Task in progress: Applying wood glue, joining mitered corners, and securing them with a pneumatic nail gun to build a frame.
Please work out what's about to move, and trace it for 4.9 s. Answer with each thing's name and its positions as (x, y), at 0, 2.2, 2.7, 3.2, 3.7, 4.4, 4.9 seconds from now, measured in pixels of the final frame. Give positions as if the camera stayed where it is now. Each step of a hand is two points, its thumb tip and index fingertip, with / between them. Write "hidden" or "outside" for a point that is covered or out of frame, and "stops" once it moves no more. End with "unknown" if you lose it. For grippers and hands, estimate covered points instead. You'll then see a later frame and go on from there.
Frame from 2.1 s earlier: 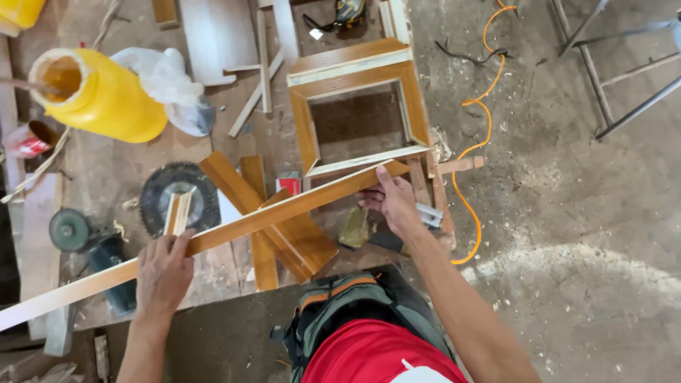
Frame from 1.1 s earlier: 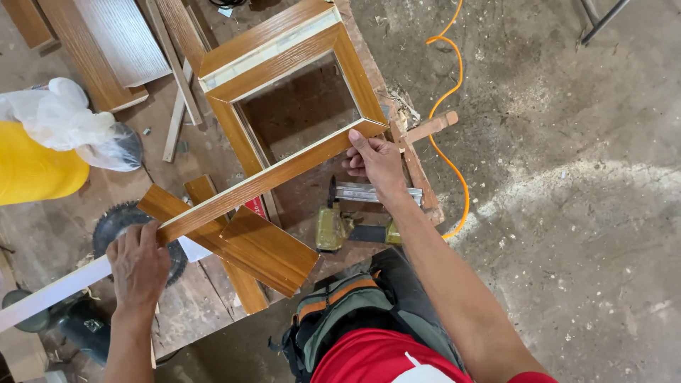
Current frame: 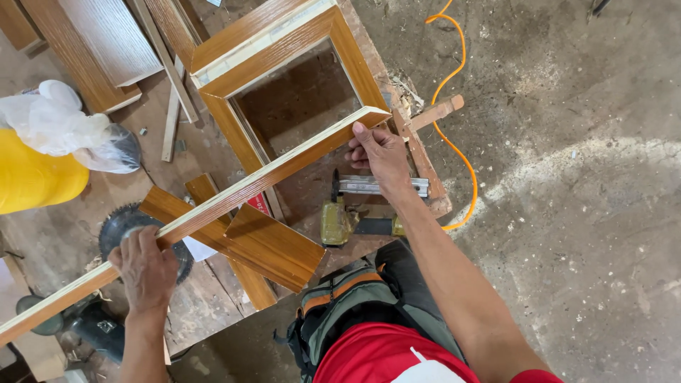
long mitered wooden trim strip: (172, 231) (158, 226) (244, 113) (184, 215) (168, 230) (172, 234) (178, 230)
yellow pencil: hidden hidden (340, 180) (320, 157) (285, 179) (266, 192) (268, 194)
left hand: (166, 247)/(156, 228) (142, 245)/(152, 210) (160, 235)/(165, 203) (162, 241)/(163, 206) (161, 244)/(166, 210) (167, 244)/(169, 212) (168, 245)/(174, 212)
right hand: (358, 127)/(353, 146) (464, 253)/(497, 235) (332, 184)/(334, 176) (310, 163)/(315, 153) (283, 182)/(277, 177) (264, 195)/(259, 191) (265, 196)/(260, 193)

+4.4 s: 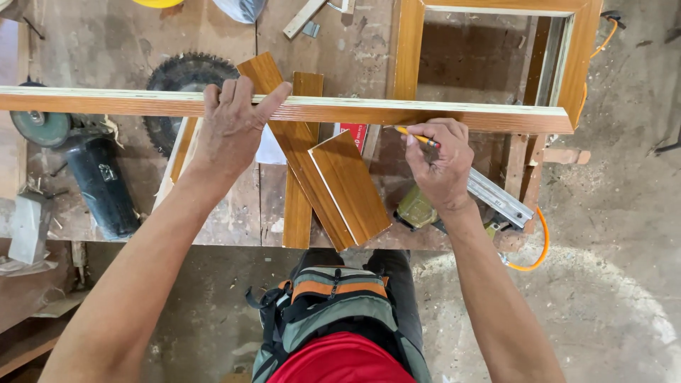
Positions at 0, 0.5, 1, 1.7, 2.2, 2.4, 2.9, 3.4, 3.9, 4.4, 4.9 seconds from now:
long mitered wooden trim strip: (266, 107) (275, 108) (278, 107) (282, 109) (282, 109) (282, 109) (284, 110) (277, 108) (337, 123) (620, 201) outside
yellow pencil: (417, 136) (421, 140) (424, 138) (427, 138) (427, 137) (426, 137) (428, 136) (428, 130) (680, 197) outside outside
left hand: (251, 113)/(285, 83) (249, 115)/(290, 86) (254, 114)/(293, 87) (254, 116)/(295, 88) (255, 115)/(294, 88) (255, 116)/(295, 89) (257, 116)/(293, 89) (261, 112)/(291, 82) (332, 141)/(377, 93) (601, 234)/(676, 182) outside
right hand: (409, 137)/(412, 131) (413, 140)/(416, 134) (415, 139)/(417, 131) (419, 137)/(421, 131) (417, 136)/(420, 131) (417, 136)/(419, 130) (421, 136)/(420, 131) (420, 129)/(422, 124) (655, 186)/(674, 170) outside outside

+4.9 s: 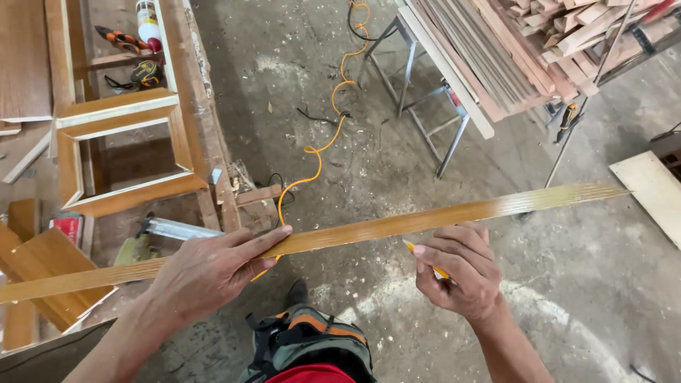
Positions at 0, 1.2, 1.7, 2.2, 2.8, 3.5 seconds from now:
long mitered wooden trim strip: (261, 248) (337, 82) (352, 37) (335, 25) (285, 14) outside
yellow pencil: (430, 263) (456, 60) (456, 4) outside (383, 37) (339, 28)
left hand: (270, 266)/(289, 222) (344, 96)/(351, 63) (359, 50)/(363, 18) (343, 38)/(348, 1) (288, 26)/outside outside
right hand: (422, 252)/(423, 251) (450, 59)/(451, 52) (451, 3)/outside outside (379, 39)/(374, 35) (335, 29)/(330, 28)

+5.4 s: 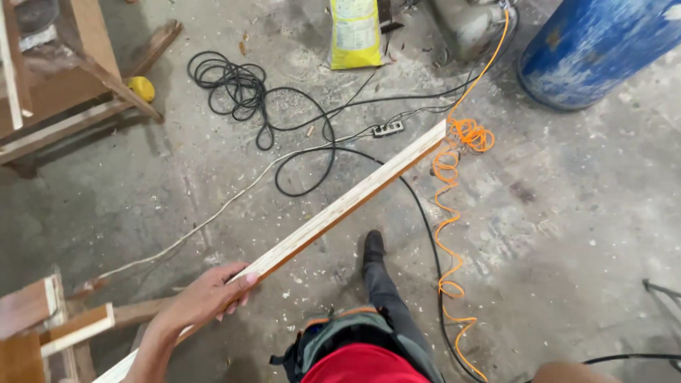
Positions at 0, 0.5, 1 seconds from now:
long mitered wooden trim strip: (239, 281) (244, 233) (232, 171)
left hand: (253, 280)/(252, 294) (253, 229)/(257, 242) (234, 172)/(235, 171)

